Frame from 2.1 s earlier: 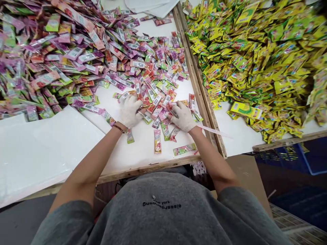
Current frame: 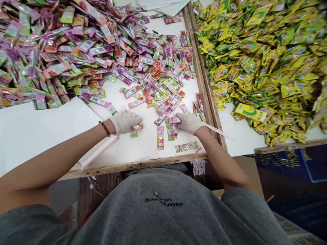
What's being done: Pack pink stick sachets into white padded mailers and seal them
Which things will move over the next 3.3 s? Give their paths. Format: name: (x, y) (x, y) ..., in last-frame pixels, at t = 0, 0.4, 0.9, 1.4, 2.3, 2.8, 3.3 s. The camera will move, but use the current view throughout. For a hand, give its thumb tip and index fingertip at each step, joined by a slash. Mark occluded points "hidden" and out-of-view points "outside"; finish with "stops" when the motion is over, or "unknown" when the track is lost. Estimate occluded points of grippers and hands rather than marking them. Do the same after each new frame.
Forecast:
bunch of pink stick sachets: (174, 121) (183, 117) (186, 118) (184, 109) (180, 104) (164, 110) (161, 109)
left hand: (132, 127)/(136, 124) (147, 134)/(153, 131) (160, 139)/(164, 137) (159, 119)/(158, 113) (160, 124)/(161, 122) (115, 118)/(118, 113) (135, 112)/(136, 104)
right hand: (177, 124)/(176, 119) (183, 122)/(180, 117) (185, 123)/(183, 119) (186, 114)/(186, 111) (180, 105)/(181, 101) (164, 112)/(163, 107) (162, 112)/(161, 106)

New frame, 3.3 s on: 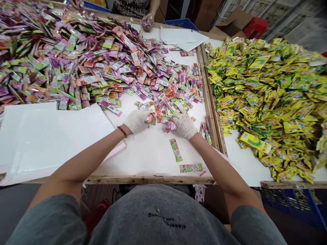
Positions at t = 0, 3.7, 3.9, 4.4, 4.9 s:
bunch of pink stick sachets: (170, 125) (159, 142) (157, 144) (155, 137) (157, 141)
white padded mailer: (93, 133) hidden (131, 131) (129, 123) (130, 120)
right hand: (170, 128)/(170, 122) (158, 152)/(158, 140) (157, 154)/(154, 144) (153, 145)/(152, 140) (155, 140)/(156, 134)

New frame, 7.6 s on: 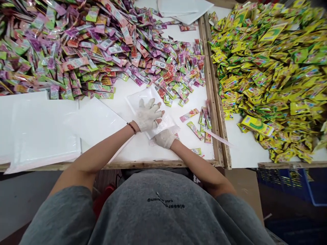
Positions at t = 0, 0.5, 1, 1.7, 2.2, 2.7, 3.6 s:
left hand: (160, 120)/(163, 114) (164, 122)/(168, 119) (158, 124)/(163, 119) (141, 123)/(142, 121) (146, 117)/(136, 122) unknown

